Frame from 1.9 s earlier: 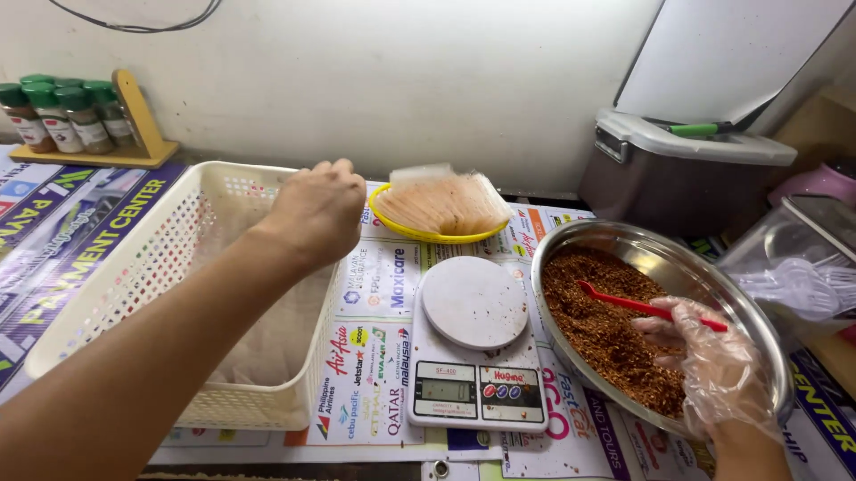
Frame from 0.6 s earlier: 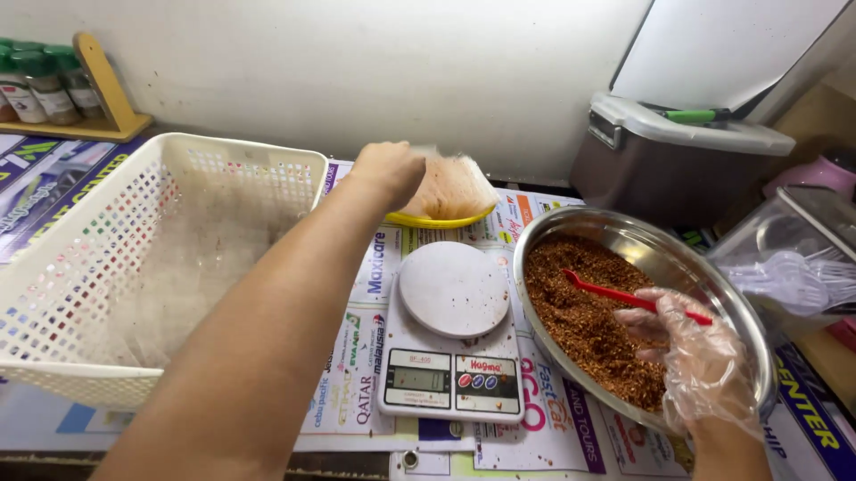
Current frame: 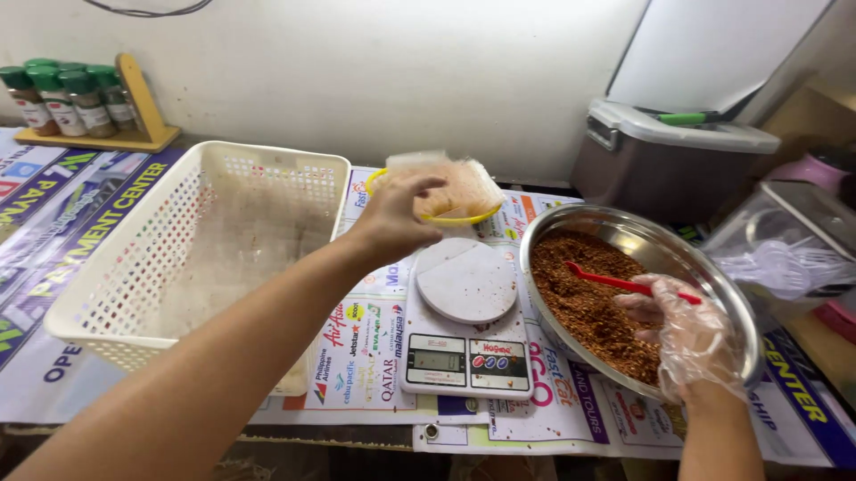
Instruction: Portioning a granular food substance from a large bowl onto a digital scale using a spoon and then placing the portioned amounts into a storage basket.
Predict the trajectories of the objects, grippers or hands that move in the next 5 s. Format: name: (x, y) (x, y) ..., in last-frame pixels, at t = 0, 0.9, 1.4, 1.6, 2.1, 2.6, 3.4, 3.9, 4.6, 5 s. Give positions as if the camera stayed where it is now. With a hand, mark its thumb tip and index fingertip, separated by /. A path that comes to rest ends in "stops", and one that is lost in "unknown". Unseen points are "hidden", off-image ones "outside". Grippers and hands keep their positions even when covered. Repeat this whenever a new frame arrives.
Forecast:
red plastic spoon: (630, 285) (631, 284) (641, 279) (655, 282) (614, 278) (596, 280) (513, 277) (533, 272) (659, 294) (660, 305)
small clear plastic pouch: (436, 206) (439, 245) (460, 256) (460, 251) (463, 257) (463, 258) (464, 258) (475, 261) (469, 247) (471, 245)
left hand: (433, 237)/(448, 184) (418, 228)/(448, 234) (448, 246)/(445, 239) (443, 242)/(445, 236) (447, 250)/(448, 242) (447, 252)/(450, 244) (455, 255)/(472, 250) (455, 295)/(473, 254) (454, 284)/(453, 249) (456, 284)/(456, 245)
right hand: (657, 283)/(635, 283) (660, 284)/(639, 283) (677, 280)/(658, 280) (703, 274)/(687, 280) (674, 278)/(654, 275) (658, 275)/(630, 275) (558, 271)/(547, 267) (575, 267)/(566, 265) (698, 290)/(687, 290) (700, 296)/(684, 300)

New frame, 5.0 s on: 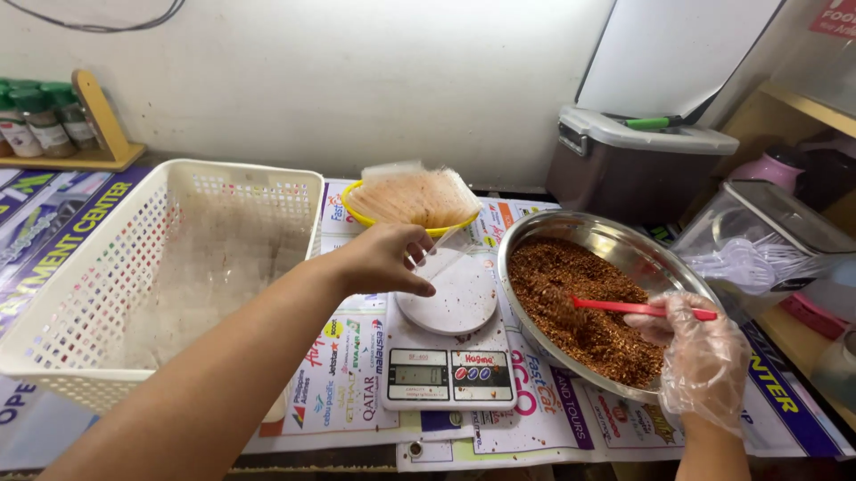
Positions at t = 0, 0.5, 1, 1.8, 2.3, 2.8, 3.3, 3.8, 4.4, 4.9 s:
red plastic spoon: (634, 309) (598, 311) (562, 277) (554, 253) (682, 278) (690, 305) (588, 283) (632, 310) (748, 308) (680, 301)
small clear plastic pouch: (447, 257) (445, 258) (442, 260) (442, 263) (444, 264) (443, 268) stops
right hand: (671, 298)/(656, 302) (634, 319)/(616, 309) (572, 270)/(561, 268) (571, 240)/(567, 241) (704, 271)/(720, 313) (715, 308)/(707, 298) (607, 285)/(595, 276) (660, 312)/(646, 307) (775, 301)/(761, 297) (698, 301)/(689, 294)

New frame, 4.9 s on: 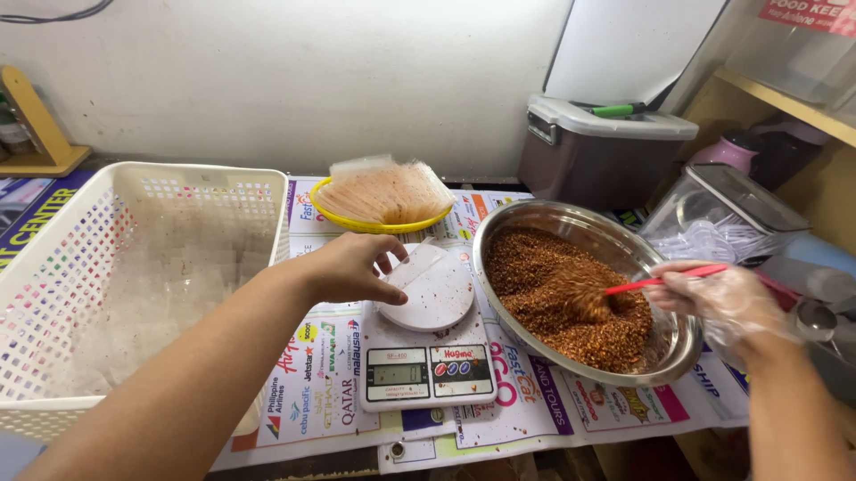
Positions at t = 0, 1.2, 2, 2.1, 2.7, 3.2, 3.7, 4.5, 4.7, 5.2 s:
red plastic spoon: (650, 282) (597, 249) (685, 316) (635, 306) (659, 324) (665, 281) (611, 288) (630, 278) (629, 279) (598, 280)
small clear plastic pouch: (419, 266) (416, 264) (420, 258) (422, 259) (419, 265) (418, 265) (419, 266) (423, 265) (422, 265) (435, 244)
left hand: (404, 304)/(406, 266) (404, 300)/(400, 267) (413, 288)/(397, 266) (415, 288)/(402, 265) (404, 299)/(408, 264) (405, 298)/(406, 264) (405, 299)/(408, 264) (407, 300)/(408, 264) (407, 299)/(406, 266) (423, 277)/(423, 240)
right hand: (667, 281)/(659, 275) (603, 246)/(597, 238) (712, 290)/(692, 299) (664, 290)/(644, 299) (677, 296)/(665, 308) (701, 259)/(685, 277) (640, 279)/(626, 281) (675, 269)/(655, 274) (678, 268)/(657, 275) (637, 272)/(616, 274)

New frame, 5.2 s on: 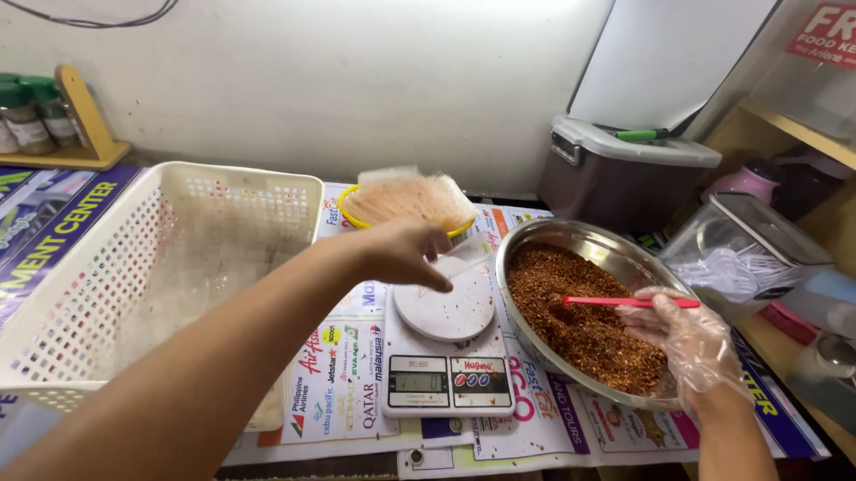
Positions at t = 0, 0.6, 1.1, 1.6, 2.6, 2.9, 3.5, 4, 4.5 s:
red plastic spoon: (619, 302) (638, 306) (588, 271) (518, 276) (722, 319) (634, 382) (509, 331) (518, 310) (544, 323)
small clear plastic pouch: (460, 259) (458, 286) (456, 278) (455, 282) (448, 307) (452, 311) (448, 315) (448, 296) (448, 294)
left hand: (450, 291)/(449, 254) (439, 309)/(446, 272) (440, 312)/(452, 274) (433, 314)/(452, 276) (424, 291)/(433, 271) (426, 294)/(432, 277) (418, 314)/(436, 284) (423, 324)/(445, 290) (424, 315)/(442, 284)
right hand: (658, 297)/(637, 297) (686, 296)/(664, 296) (655, 273)/(632, 272) (551, 282)/(535, 270) (770, 382)/(765, 350) (686, 392)/(666, 383) (544, 332)/(532, 327) (553, 318)/(540, 313) (589, 331)/(575, 327)

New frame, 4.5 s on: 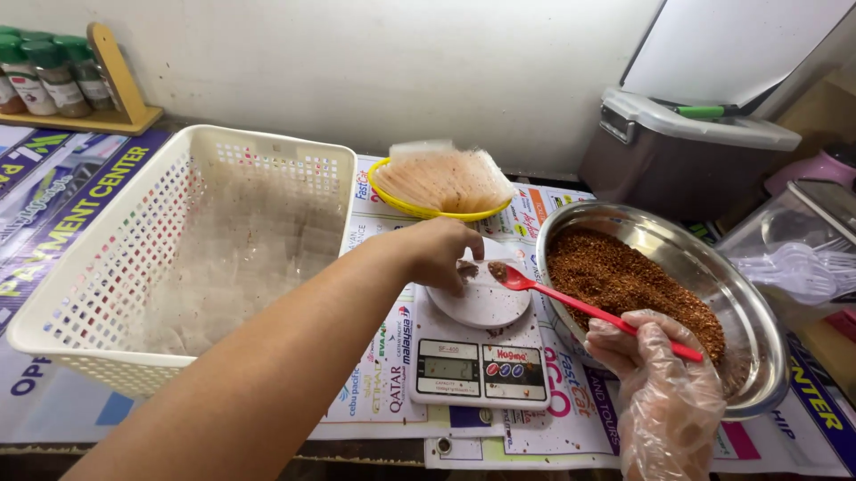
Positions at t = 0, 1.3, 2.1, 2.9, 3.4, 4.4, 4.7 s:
red plastic spoon: (593, 311) hidden hidden (796, 298) (659, 312) (634, 287) (625, 270)
left hand: (457, 294)/(478, 263) (454, 233)/(463, 227) (428, 242)/(461, 238) (440, 235)/(461, 236) (463, 267)/(461, 252) (447, 267)/(455, 259) (447, 268)/(456, 261)

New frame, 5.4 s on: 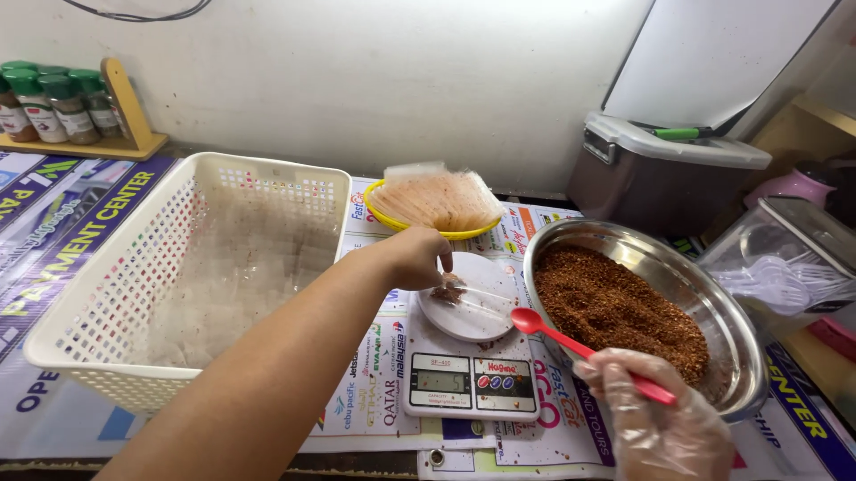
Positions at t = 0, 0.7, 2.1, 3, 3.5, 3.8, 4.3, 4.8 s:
red plastic spoon: (588, 354) (622, 295) (622, 302) (656, 357) (549, 319) (597, 290) (620, 302) (621, 303)
small clear plastic pouch: (468, 294) (451, 272) (460, 271) (464, 291) (463, 289) (465, 263) (456, 284) (451, 273)
left hand: (434, 284)/(448, 278) (460, 258)/(444, 271) (458, 268)/(465, 258) (436, 262)/(457, 269) (449, 302)/(470, 271) (467, 271)/(465, 279) (459, 263)/(463, 272) (451, 248)/(442, 249)
right hand: (609, 365)/(599, 359) (663, 316)/(648, 305) (646, 318)/(635, 306) (709, 390)/(689, 369) (581, 336)/(568, 330) (643, 306)/(628, 300) (644, 315)/(634, 305) (644, 320)/(633, 310)

